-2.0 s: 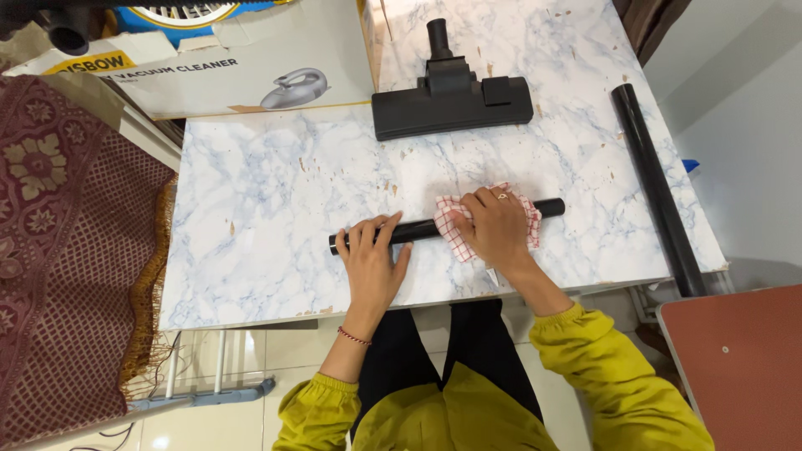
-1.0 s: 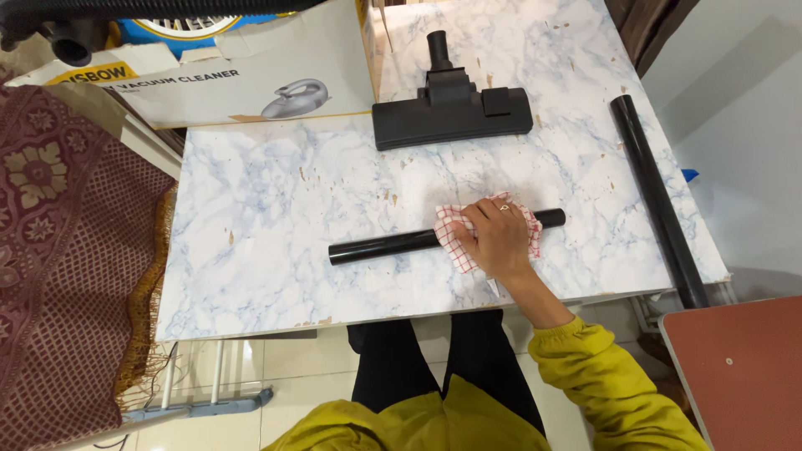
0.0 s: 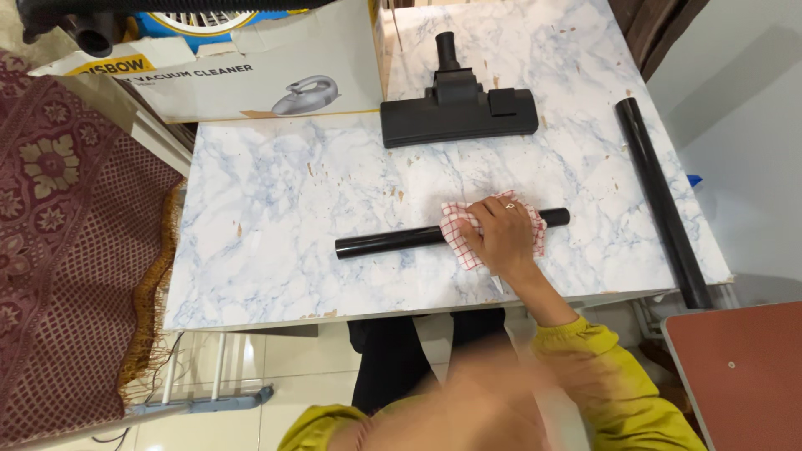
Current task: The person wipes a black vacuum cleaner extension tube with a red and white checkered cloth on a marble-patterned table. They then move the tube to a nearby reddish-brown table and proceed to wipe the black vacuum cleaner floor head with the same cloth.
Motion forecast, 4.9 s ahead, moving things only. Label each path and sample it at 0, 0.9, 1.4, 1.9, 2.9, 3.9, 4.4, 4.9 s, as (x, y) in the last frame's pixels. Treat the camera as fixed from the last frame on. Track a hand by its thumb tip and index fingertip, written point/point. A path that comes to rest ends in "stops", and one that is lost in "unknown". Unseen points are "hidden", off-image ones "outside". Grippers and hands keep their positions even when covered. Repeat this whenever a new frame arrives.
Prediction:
red and white checkered cloth: (491, 231) (437, 232) (522, 216) (455, 230) (522, 217) (441, 232) (524, 220) (478, 230)
left hand: (515, 382)/(526, 364) (388, 239)/(381, 221) (384, 242)/(379, 220) (386, 247)/(391, 219) (387, 246)/(380, 223) stops
right hand: (460, 223)/(471, 213) (401, 226)/(415, 215) (493, 202)/(502, 200) (420, 218)/(430, 213) (496, 200)/(503, 200) (409, 221)/(421, 216) (497, 210)/(500, 197) (434, 229)/(449, 207)

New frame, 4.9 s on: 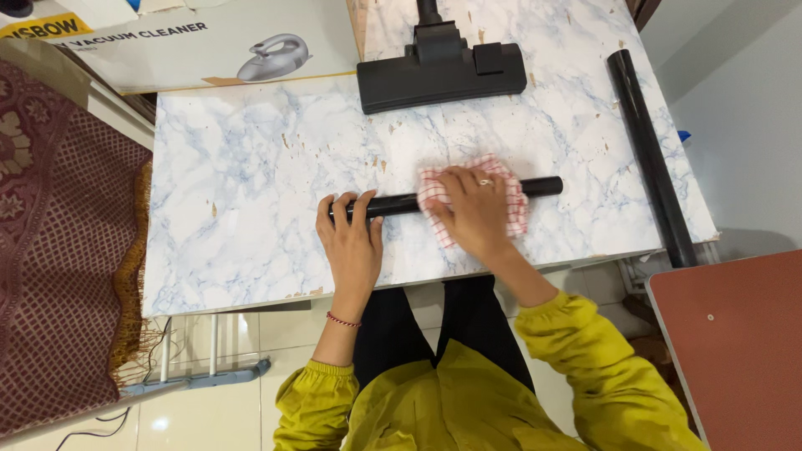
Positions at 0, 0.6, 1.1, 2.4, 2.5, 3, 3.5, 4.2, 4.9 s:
red and white checkered cloth: (472, 200) (431, 209) (436, 204) (444, 201) (449, 201) (361, 213) (355, 215) (422, 204) (337, 218)
left hand: (378, 219)/(371, 194) (378, 222)/(371, 196) (464, 203)/(457, 172) (484, 196)/(472, 169) (489, 198)/(480, 168) (395, 209)/(385, 182) (389, 205)/(377, 181) (459, 208)/(448, 174) (369, 219)/(349, 188)
right hand: (426, 201)/(442, 175) (455, 178)/(448, 171) (495, 177)/(493, 181) (497, 187)/(499, 181) (500, 186)/(501, 179) (486, 196)/(490, 186) (483, 197)/(489, 185) (485, 199)/(490, 178) (482, 206)/(485, 185)

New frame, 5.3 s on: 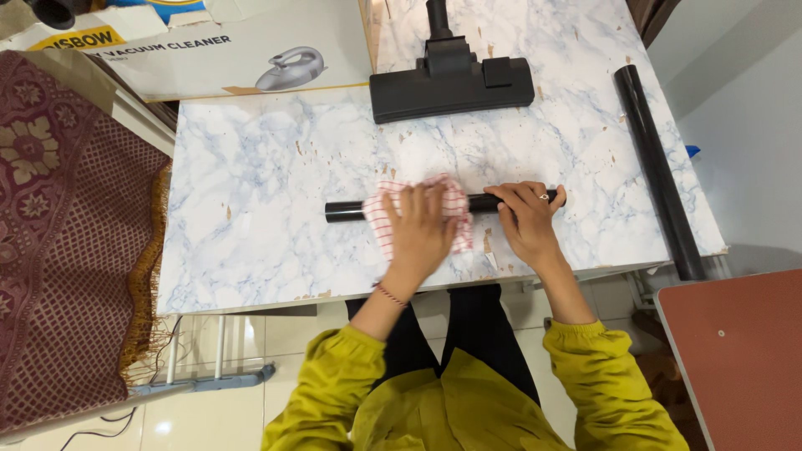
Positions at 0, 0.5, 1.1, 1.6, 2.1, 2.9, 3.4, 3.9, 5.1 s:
red and white checkered cloth: (417, 217) (427, 217) (348, 221) (409, 214) (439, 211) (397, 221) (445, 215) (431, 217) (589, 174)
left hand: (457, 219)/(437, 187) (464, 222)/(446, 184) (384, 219)/(361, 196) (452, 209)/(427, 184) (477, 213)/(458, 181) (436, 213)/(414, 191) (416, 211)/(410, 178) (362, 230)/(362, 203) (374, 243)/(360, 221)
right hand: (500, 206)/(488, 193) (499, 209)/(496, 193) (500, 209)/(495, 198) (497, 208)/(496, 189) (497, 212)/(498, 192) (492, 208)/(497, 192) (498, 211)/(495, 190) (381, 230)/(383, 194) (628, 139)/(593, 136)

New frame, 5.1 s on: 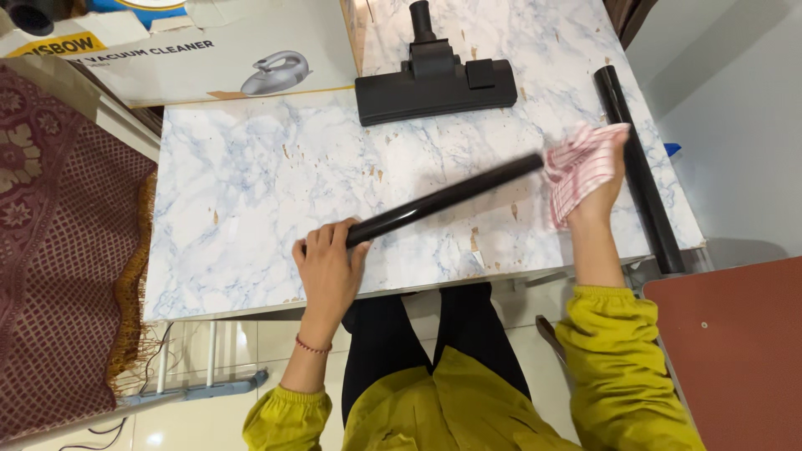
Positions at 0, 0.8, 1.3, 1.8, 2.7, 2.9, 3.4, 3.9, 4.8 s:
black vacuum extension tube: (432, 203) (492, 187) (482, 211) (491, 128) (400, 217) (372, 220) (329, 215) (390, 219) (360, 254)
red and white checkered cloth: (583, 172) (491, 201) (538, 182) (462, 206) (467, 226) (488, 224) (535, 201) (456, 225) (459, 146)
left hand: (368, 243)/(354, 221) (433, 261)/(413, 237) (412, 276)/(400, 252) (458, 244)/(435, 233) (351, 210)/(364, 203) (318, 215)/(332, 209) (281, 218)/(296, 210) (343, 216)/(354, 205) (294, 232)/(322, 232)
right hand: (622, 137)/(587, 134) (511, 159)/(478, 153) (546, 142)/(514, 135) (461, 173)/(431, 170) (415, 237)/(421, 198) (436, 234)/(440, 198) (516, 196)/(514, 172) (403, 235)/(412, 200) (422, 155)/(427, 123)

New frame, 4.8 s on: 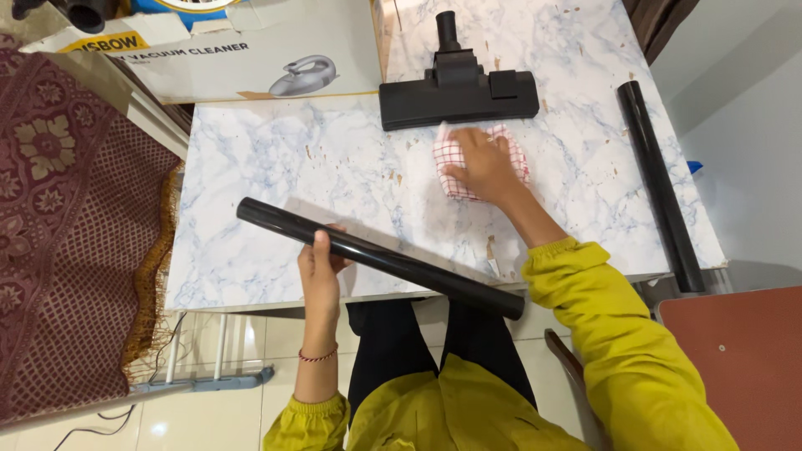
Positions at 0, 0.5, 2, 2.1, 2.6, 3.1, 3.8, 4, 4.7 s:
black vacuum extension tube: (380, 258) (430, 256) (659, 230) (671, 230) (684, 248) (727, 273) (703, 299) (719, 322) outside
black vacuum extension tube: (660, 187) (660, 187) (727, 221) (739, 221) outside outside outside outside outside
red and white checkered cloth: (480, 162) (509, 233) stops
left hand: (319, 232)/(345, 234) (373, 222)/(394, 225) (677, 236)/(647, 191) (687, 234)/(661, 191) (700, 253)/(668, 227) (732, 273)/(711, 259) (718, 302)/(689, 291) (735, 327)/(705, 315) outside
right hand: (445, 167)/(452, 136) (460, 191)/(450, 175) (676, 236)/(703, 201) (679, 238)/(706, 203) (720, 247)/(735, 217) (759, 279)/(765, 232) (711, 385)/(759, 291) (722, 408)/(771, 321) outside

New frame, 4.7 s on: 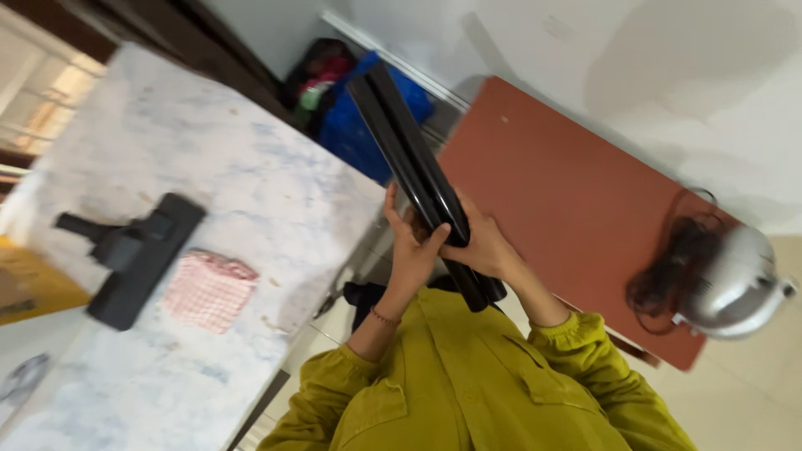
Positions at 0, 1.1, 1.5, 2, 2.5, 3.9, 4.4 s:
black vacuum extension tube: (417, 194) (554, 230) (552, 237) (557, 237) (562, 240) (557, 247) (557, 247)
black vacuum extension tube: (437, 184) (571, 232) (566, 239) (571, 241) (576, 242) (573, 252) (573, 252)
left hand: (444, 222)/(390, 182) (572, 247)/(569, 214) (572, 249)/(572, 220) (587, 246)/(588, 219) (588, 250)/(594, 218) (599, 231)/(591, 187) (564, 237)/(531, 171)
right hand: (437, 249)/(447, 179) (594, 245)/(606, 223) (586, 243)/(607, 228) (585, 251)/(607, 236) (589, 256)/(611, 236) (606, 237)/(651, 220) (563, 244)/(616, 187)

